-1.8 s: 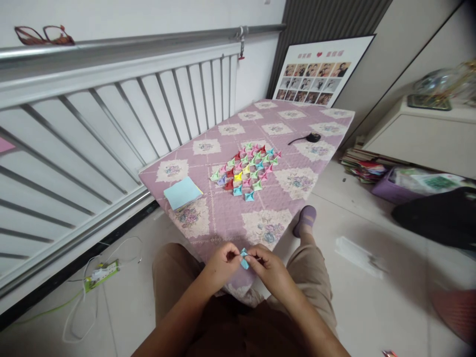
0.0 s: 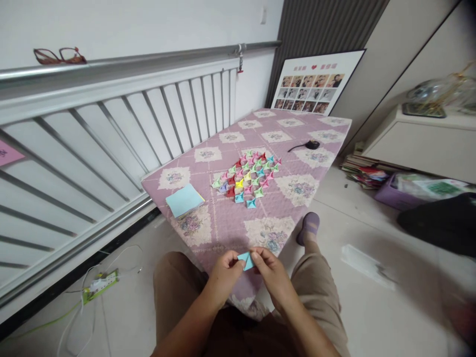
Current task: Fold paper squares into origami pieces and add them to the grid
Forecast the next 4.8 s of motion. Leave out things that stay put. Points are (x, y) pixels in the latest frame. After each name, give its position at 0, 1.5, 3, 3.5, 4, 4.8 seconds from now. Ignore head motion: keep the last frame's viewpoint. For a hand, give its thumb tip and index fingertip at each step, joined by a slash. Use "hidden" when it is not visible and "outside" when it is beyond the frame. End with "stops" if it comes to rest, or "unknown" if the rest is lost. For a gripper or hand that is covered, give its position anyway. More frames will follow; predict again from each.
left hand: (242, 261)/(240, 266) (239, 264)/(238, 266) (237, 280)/(244, 268) (239, 265)/(238, 260) stops
right hand: (251, 253)/(249, 256) (250, 264)/(250, 270) (250, 265)/(250, 269) stops

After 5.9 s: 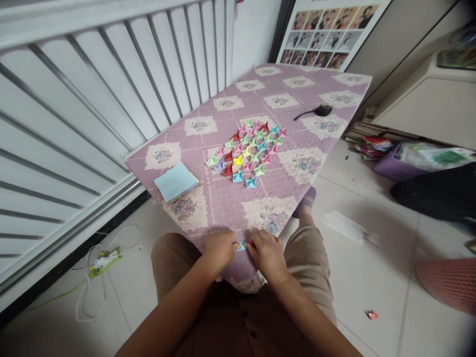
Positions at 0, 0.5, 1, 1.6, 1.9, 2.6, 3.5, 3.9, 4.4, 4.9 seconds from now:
small blue origami piece: (241, 246) (242, 245) (246, 253) (247, 258) (248, 252) (245, 244) (238, 246) (240, 246) (245, 244) (247, 244)
left hand: (237, 245)/(234, 243) (238, 248)/(236, 246) (239, 254)/(239, 254) (243, 255)/(241, 253) (240, 249)/(241, 253) (232, 243)/(236, 244) (232, 248)/(237, 243) (234, 248)/(238, 243) (232, 248)/(238, 238) (228, 237)/(235, 230)
right hand: (246, 241)/(252, 245) (248, 244)/(248, 243) (255, 257)/(251, 254) (250, 252)/(248, 254) (252, 251)/(250, 255) (254, 245)/(252, 246) (244, 244)/(240, 241) (244, 246)/(240, 241) (263, 246)/(258, 242) (246, 255)/(244, 253)

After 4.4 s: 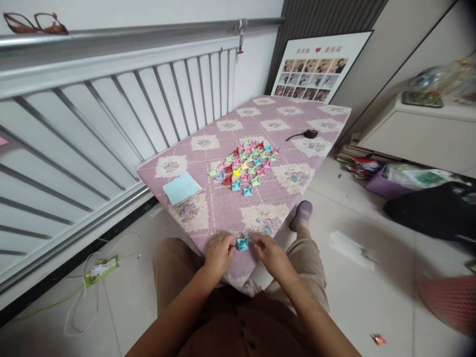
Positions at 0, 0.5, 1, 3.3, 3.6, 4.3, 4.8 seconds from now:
small blue origami piece: (242, 243) (244, 242) (249, 239) (287, 153) stops
left hand: (231, 248)/(236, 239) (227, 238)/(233, 232) (224, 207)/(225, 199) unknown
right hand: (258, 246)/(254, 242) (243, 254)/(241, 252) (252, 249)/(248, 251) (292, 160)/(292, 158) (284, 186)/(281, 185) (253, 223)/(252, 215) (251, 221)/(251, 214)

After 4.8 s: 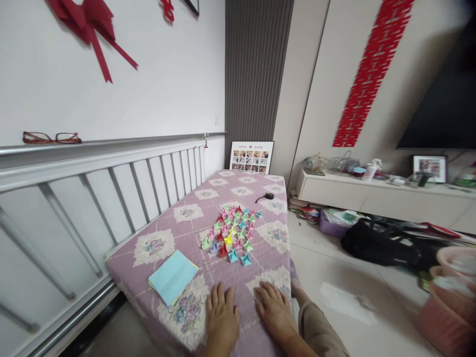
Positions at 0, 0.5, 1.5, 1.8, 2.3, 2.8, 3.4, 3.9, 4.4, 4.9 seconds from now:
light blue paper square: (173, 277) (173, 277) (173, 277) (173, 277) (173, 277) (170, 265) (172, 265) (175, 267) (175, 267) (171, 266)
left hand: (233, 306)/(231, 288) (237, 311)/(231, 292) (236, 311)/(230, 292) (227, 308)/(229, 294) (182, 286)/(180, 269) (176, 275)/(175, 269) (179, 276)/(178, 272) (182, 283)/(179, 274) (182, 278)/(180, 276) (173, 274)/(175, 276)

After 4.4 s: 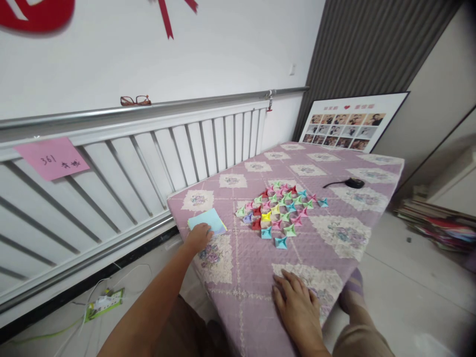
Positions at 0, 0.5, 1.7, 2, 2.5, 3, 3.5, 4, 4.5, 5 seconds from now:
light blue paper square: (208, 221) (204, 219) (252, 284) (251, 282) stops
left hand: (211, 232)/(211, 230) (204, 225)/(206, 227) (229, 297)/(235, 295) (232, 296)/(232, 299) (228, 285)/(224, 280) (256, 327)/(253, 285) (256, 334)/(250, 287) (256, 336)/(251, 287) (256, 337)/(254, 291) (255, 336)/(254, 292)
right hand: (278, 286)/(275, 278) (279, 287)/(276, 278) (276, 300)/(269, 293) (270, 295)/(269, 287) (267, 282)/(272, 289) (267, 282)/(272, 290) (266, 280)/(271, 288) (265, 280)/(271, 290) (267, 281)/(272, 289) (274, 280)/(275, 273)

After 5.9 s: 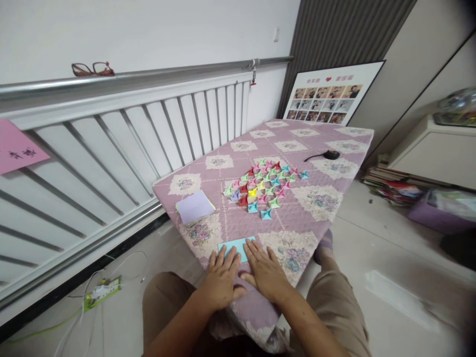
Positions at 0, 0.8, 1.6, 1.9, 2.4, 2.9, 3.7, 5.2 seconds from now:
light blue paper square: (238, 249) (240, 250) (243, 256) (245, 262) (244, 264) (243, 266) (241, 261) (240, 261)
left hand: (243, 290)/(241, 256) (226, 265)/(230, 254) (232, 274)/(234, 268) (231, 279)/(233, 275) (230, 281)/(232, 283) (231, 286)/(237, 273) (232, 266)/(230, 273) (234, 266)/(228, 270)
right hand: (242, 273)/(243, 246) (251, 268)/(252, 244) (252, 273)/(248, 263) (248, 274)/(246, 277) (253, 274)/(246, 271) (257, 278)/(247, 273) (251, 261)/(252, 247) (250, 263)/(251, 259)

